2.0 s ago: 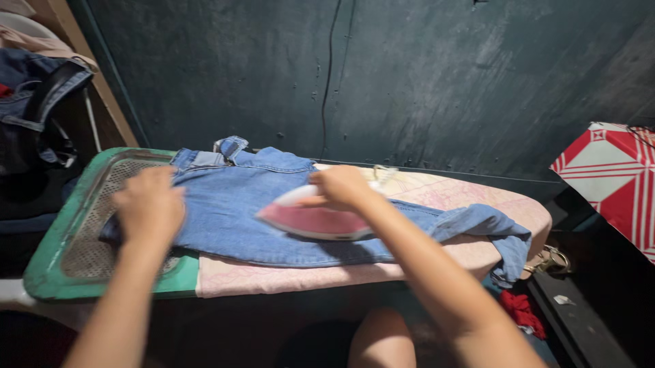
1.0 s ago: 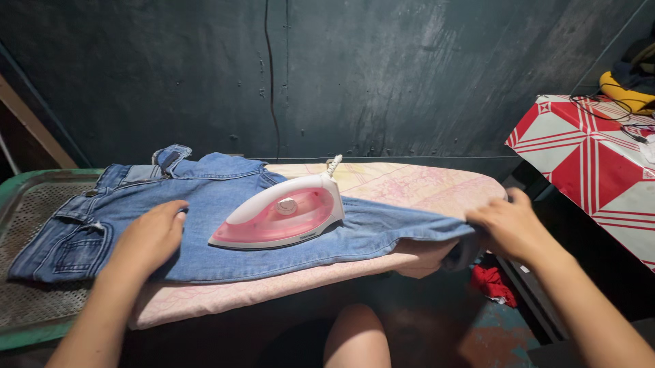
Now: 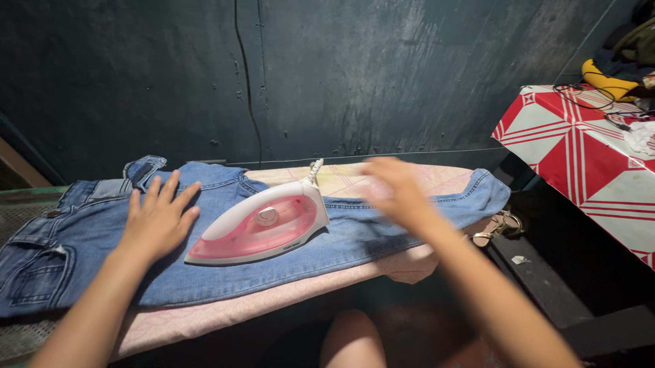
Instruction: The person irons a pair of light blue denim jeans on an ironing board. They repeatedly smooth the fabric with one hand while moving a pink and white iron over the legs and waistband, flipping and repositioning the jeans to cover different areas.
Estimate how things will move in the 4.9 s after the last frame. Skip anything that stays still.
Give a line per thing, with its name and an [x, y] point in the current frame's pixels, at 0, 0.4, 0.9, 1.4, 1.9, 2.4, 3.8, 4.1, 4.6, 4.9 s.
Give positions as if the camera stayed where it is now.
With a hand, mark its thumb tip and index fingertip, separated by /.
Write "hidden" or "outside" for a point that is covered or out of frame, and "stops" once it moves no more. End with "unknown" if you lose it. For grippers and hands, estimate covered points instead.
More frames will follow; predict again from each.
pink and white iron: [262, 226] [278, 227] [311, 220] [383, 199] [336, 210] [320, 217] [381, 203] [327, 219] [401, 202] [324, 219]
light blue denim jeans: [203, 227] [203, 227] [216, 240] [222, 225] [199, 222] [199, 226] [199, 226] [199, 226] [199, 226] [215, 223]
left hand: [195, 212]/[194, 184] [194, 222]/[190, 196] [242, 200]/[245, 178] [222, 179]/[223, 168] [219, 270]/[226, 256] [217, 273]/[226, 237] [227, 250]/[219, 225] [254, 231]/[249, 205] [247, 230]/[240, 198] [214, 212]/[196, 205]
right hand: [364, 192]/[361, 173] [266, 228]/[271, 193] [300, 218]/[322, 196] [370, 193]/[388, 177] [323, 204]/[341, 186] [308, 208]/[327, 190] [362, 188]/[384, 183] [310, 204]/[334, 194] [384, 186]/[403, 181] [305, 205]/[329, 193]

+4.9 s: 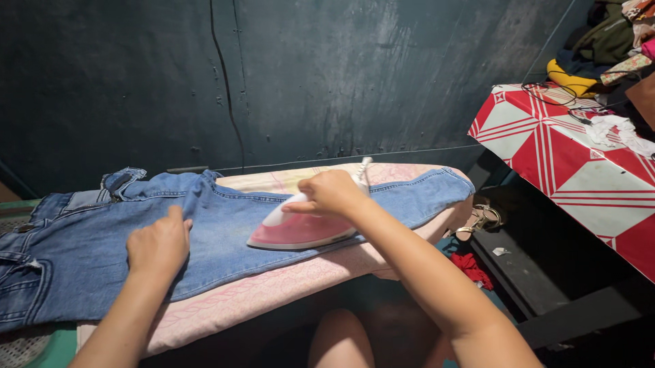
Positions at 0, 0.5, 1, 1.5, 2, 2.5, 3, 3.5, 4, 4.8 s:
pink and white iron: [307, 224] [343, 209] [377, 198] [352, 198] [312, 173] [298, 172] [296, 171] [292, 169] [306, 173] [328, 207]
light blue denim jeans: [194, 233] [184, 235] [169, 241] stops
left hand: [194, 223]/[175, 216] [168, 208]/[159, 191] [252, 231]/[247, 206] [292, 222]/[291, 214] [327, 199]/[314, 171] [306, 193]/[301, 177] [299, 191]/[296, 173] [298, 186]/[290, 165] [253, 236]/[249, 210] [240, 247]/[223, 214]
right hand: [288, 211]/[311, 198] [324, 192]/[350, 187] [358, 182]/[375, 177] [347, 165]/[356, 173] [330, 157]/[331, 147] [321, 155]/[322, 143] [318, 155]/[320, 143] [314, 152]/[317, 140] [329, 153]/[331, 140] [316, 197]/[331, 180]

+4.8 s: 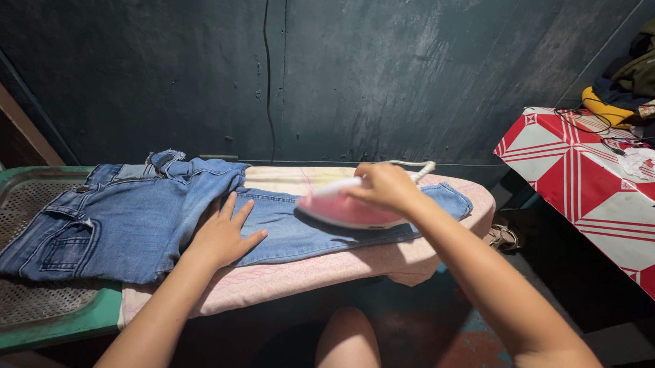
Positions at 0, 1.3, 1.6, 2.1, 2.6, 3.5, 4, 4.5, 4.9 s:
pink and white iron: [354, 205] [421, 200] [439, 197] [435, 216] [443, 216] [407, 207] [414, 205] [396, 207] [410, 209]
left hand: [264, 235]/[250, 201] [260, 237]/[243, 201] [270, 236]/[254, 199] [322, 244]/[315, 212] [322, 247]/[314, 213] [295, 202]/[286, 192] [294, 201]/[283, 198] stops
right hand: [344, 194]/[359, 181] [413, 188]/[430, 180] [425, 183]/[446, 181] [426, 185]/[441, 203] [433, 186]/[451, 201] [394, 191]/[411, 185] [399, 189]/[418, 189] [382, 191]/[399, 186] [395, 190]/[414, 189]

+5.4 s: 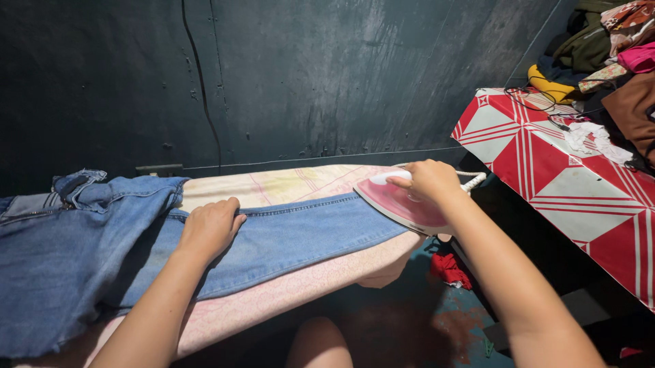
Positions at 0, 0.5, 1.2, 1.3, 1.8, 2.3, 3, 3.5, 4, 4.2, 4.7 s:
pink and white iron: [409, 201] [420, 195] [424, 159] [425, 161] [427, 161] [427, 161] [427, 162] [424, 161] [424, 166] [424, 164] [410, 173]
light blue denim jeans: [143, 250] [136, 244] [132, 224] [130, 225] [101, 260] [101, 260] [101, 260] [101, 260] [101, 260] [101, 260] [95, 265]
left hand: [244, 217]/[230, 212] [228, 223]/[213, 228] [177, 252]/[166, 257] [179, 251]/[169, 255] [172, 224]/[170, 216] [19, 232]/[19, 226] outside outside outside outside outside
right hand: [388, 183]/[409, 177] [402, 173]/[422, 172] [424, 169]/[435, 169] [423, 172]/[434, 169] [426, 173]/[432, 167] [427, 178]/[435, 168] [428, 179]/[435, 170] [425, 176]/[429, 168] [440, 167]/[459, 160] [439, 167]/[460, 157] [227, 264]/[222, 216]

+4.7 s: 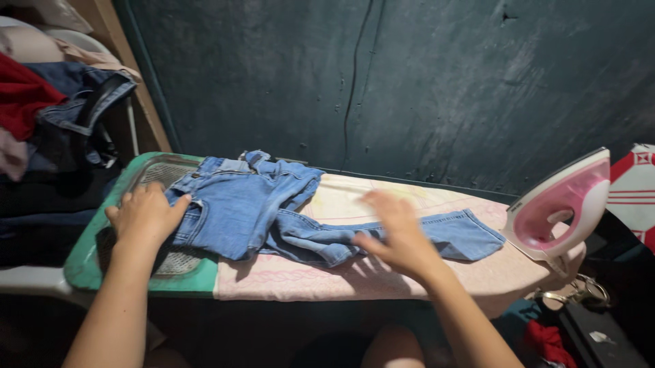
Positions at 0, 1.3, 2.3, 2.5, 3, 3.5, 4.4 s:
pink and white iron: [560, 208] [555, 215] [568, 190] [548, 198] [529, 217] [535, 199] [535, 199]
light blue denim jeans: [268, 213] [282, 186] [437, 38] [427, 64] outside outside [340, 1]
left hand: [188, 201]/[160, 194] [231, 1]/[233, 12] outside [463, 6]/[456, 25] outside outside outside
right hand: [358, 242]/[363, 203] [542, 222]/[593, 217] [564, 195]/[567, 184] [539, 208]/[542, 197] [516, 228]/[519, 220] [408, 184]/[413, 164] [374, 2]/outside

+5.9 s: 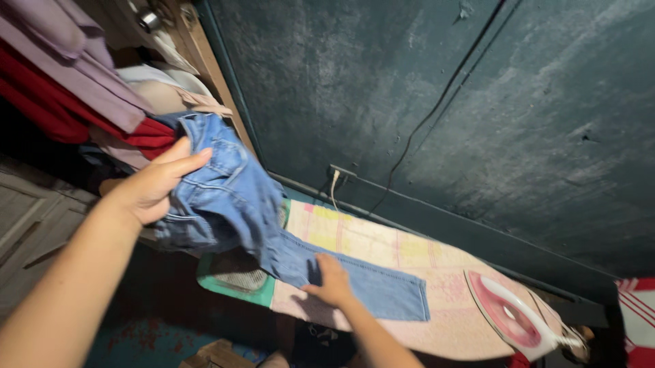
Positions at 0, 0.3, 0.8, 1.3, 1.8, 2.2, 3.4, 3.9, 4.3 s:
pink and white iron: [514, 315] [514, 315] [514, 315] [514, 315] [514, 315] [512, 308] [556, 311] [549, 323] [558, 326]
light blue denim jeans: [246, 215] [237, 208] [305, 250] [296, 253] [279, 234] [290, 236] [363, 251] [348, 251] [379, 250]
left hand: [209, 150]/[222, 133] [146, 127]/[169, 113] [233, 227]/[222, 215] [231, 228]/[224, 231] [204, 203]/[184, 200] [244, 216]/[227, 184] [491, 337]/[500, 320] [493, 335]/[492, 326] [515, 298]/[513, 294]
right hand: [307, 290]/[318, 257] [336, 268]/[338, 256] [418, 262]/[429, 247] [423, 276]/[453, 258] [457, 289]/[463, 265] [511, 311]/[521, 292] [550, 332]/[557, 320] [544, 336]/[540, 335] [547, 337]/[542, 334]

